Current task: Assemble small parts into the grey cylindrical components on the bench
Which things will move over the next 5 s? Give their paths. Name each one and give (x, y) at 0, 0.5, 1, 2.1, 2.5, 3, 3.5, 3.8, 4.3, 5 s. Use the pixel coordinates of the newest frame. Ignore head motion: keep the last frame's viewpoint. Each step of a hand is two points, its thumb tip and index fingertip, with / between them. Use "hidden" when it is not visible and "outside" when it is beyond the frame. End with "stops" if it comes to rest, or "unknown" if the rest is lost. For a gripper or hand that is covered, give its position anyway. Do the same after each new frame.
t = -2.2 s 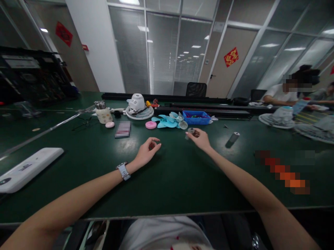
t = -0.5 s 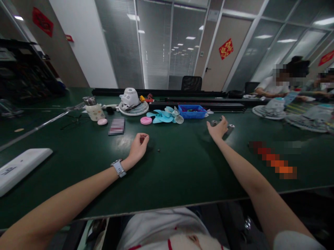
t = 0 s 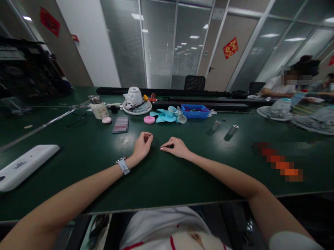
grey cylindrical component: (216, 126) (216, 126) (216, 126) (169, 148) (170, 146) (216, 123) stops
left hand: (152, 136)/(151, 136) (153, 137)/(152, 136) (153, 137)/(152, 136) (169, 145)/(170, 144) (162, 145)/(162, 145) (158, 140)/(159, 140) (153, 137)/(154, 138) stops
right hand: (161, 150)/(160, 147) (220, 117)/(219, 117) (219, 121)/(219, 121) (165, 155)/(166, 148) (167, 151)/(168, 143) (210, 123)/(213, 122) (178, 136)/(178, 130) (161, 151)/(160, 149) (216, 117)/(216, 117) (215, 120)/(216, 119)

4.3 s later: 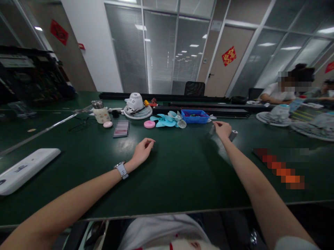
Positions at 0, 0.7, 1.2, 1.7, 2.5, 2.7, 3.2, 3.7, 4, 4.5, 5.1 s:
grey cylindrical component: (213, 129) (213, 129) (209, 128) (169, 150) (192, 131) (213, 125) (213, 129) stops
left hand: (153, 142)/(154, 142) (153, 142)/(154, 143) (155, 143)/(155, 142) (168, 148)/(169, 145) (160, 152)/(162, 149) (156, 144)/(158, 143) (151, 141)/(152, 141) stops
right hand: (214, 122)/(215, 122) (214, 126)/(215, 124) (202, 127)/(204, 126) (164, 156)/(164, 148) (189, 131)/(191, 129) (208, 125)/(211, 125) (189, 130)/(194, 124) (166, 146)/(166, 144) (212, 121)/(212, 120) (216, 123)/(215, 124) (218, 124)/(216, 123)

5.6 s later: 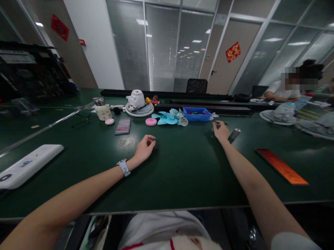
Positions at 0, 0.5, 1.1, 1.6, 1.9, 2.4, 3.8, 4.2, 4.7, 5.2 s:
grey cylindrical component: (218, 126) (192, 130) (173, 148) (173, 147) (211, 122) (214, 126) (214, 126) (214, 126) (215, 126) (170, 144)
left hand: (155, 141)/(154, 139) (163, 144)/(161, 138) (173, 145)/(174, 145) (161, 149)/(162, 149) (157, 138)/(157, 138) (153, 136)/(152, 136) (154, 138)/(153, 137) (154, 139)/(153, 137) (154, 139)/(153, 137) (164, 145)/(164, 138)
right hand: (214, 124)/(216, 122) (189, 133)/(191, 127) (168, 154)/(170, 146) (171, 151)/(172, 142) (205, 123)/(208, 120) (206, 123)/(216, 117) (217, 121)/(217, 121) (217, 122)/(216, 122) (211, 127)/(217, 121) (168, 150)/(168, 138)

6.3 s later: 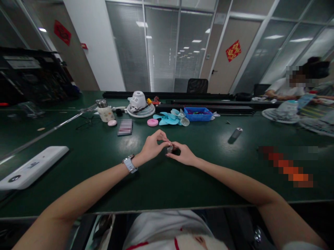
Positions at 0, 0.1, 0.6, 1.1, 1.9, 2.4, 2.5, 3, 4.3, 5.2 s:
grey cylindrical component: (170, 149) (169, 149) (189, 127) (221, 127) (218, 128) (218, 128) (218, 128) (218, 128) (171, 150) (171, 150)
tiny dark part: hidden (168, 139) (165, 146) (163, 152) (174, 136) hidden hidden hidden hidden hidden
left hand: (170, 141)/(166, 138) (167, 140)/(161, 136) (164, 147)/(163, 141) (157, 137)/(158, 142) (157, 138)/(156, 147) (157, 138)/(156, 147) (157, 138)/(156, 147) (157, 138)/(156, 147) (168, 148)/(170, 145) (165, 152)/(165, 151)
right hand: (167, 156)/(166, 146) (167, 156)/(166, 146) (187, 130)/(190, 125) (217, 127)/(225, 123) (177, 136)/(177, 134) (221, 122)/(221, 121) (222, 122)/(221, 121) (222, 122)/(222, 121) (168, 156)/(167, 147) (169, 154)/(169, 146)

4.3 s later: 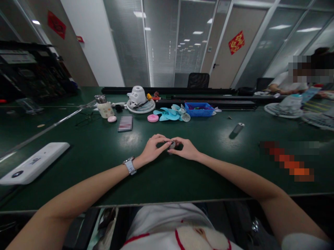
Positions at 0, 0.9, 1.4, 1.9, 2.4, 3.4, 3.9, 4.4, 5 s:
grey cylindrical component: (172, 145) (172, 145) (218, 122) (218, 122) (218, 122) (218, 122) (220, 121) (175, 141) (173, 144)
left hand: (169, 143)/(171, 141) (166, 148)/(166, 147) (159, 137)/(160, 138) (158, 137)/(159, 138) (159, 138)/(159, 138) (159, 138)/(160, 138) (159, 138)/(160, 138) (167, 141)/(167, 135) (172, 138)/(173, 138)
right hand: (169, 152)/(168, 142) (170, 149)/(170, 142) (212, 121)/(217, 120) (203, 122)/(210, 114) (171, 143)/(170, 141) (221, 118)/(220, 118) (215, 123)/(220, 118) (173, 147)/(172, 133) (170, 152)/(168, 143)

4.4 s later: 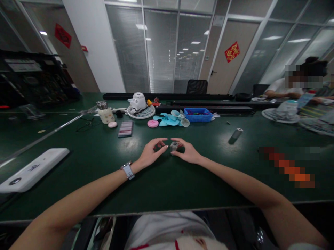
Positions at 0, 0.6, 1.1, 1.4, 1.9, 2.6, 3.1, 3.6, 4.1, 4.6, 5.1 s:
grey cylindrical component: (174, 147) (172, 150) (180, 140) (216, 124) (221, 126) (220, 128) (220, 128) (222, 126) (224, 127) (180, 140) (171, 150)
tiny dark part: hidden hidden (165, 152) (166, 151) (164, 152) (174, 139) hidden hidden hidden hidden hidden
left hand: (166, 147)/(167, 140) (172, 144)/(172, 144) (164, 151)/(165, 151) (165, 149)/(166, 150) (159, 140)/(160, 142) (160, 141)/(160, 143) (160, 141)/(160, 144) (160, 142)/(161, 144) (160, 142)/(161, 144) (165, 145)/(166, 140) (172, 147)/(173, 147)
right hand: (173, 153)/(171, 139) (169, 158)/(168, 148) (178, 144)/(179, 136) (210, 125)/(215, 123) (217, 126)/(226, 119) (178, 138)/(176, 137) (223, 122)/(224, 122) (221, 124)/(223, 123) (220, 125)/(222, 125) (181, 138)/(180, 134) (168, 157)/(168, 148)

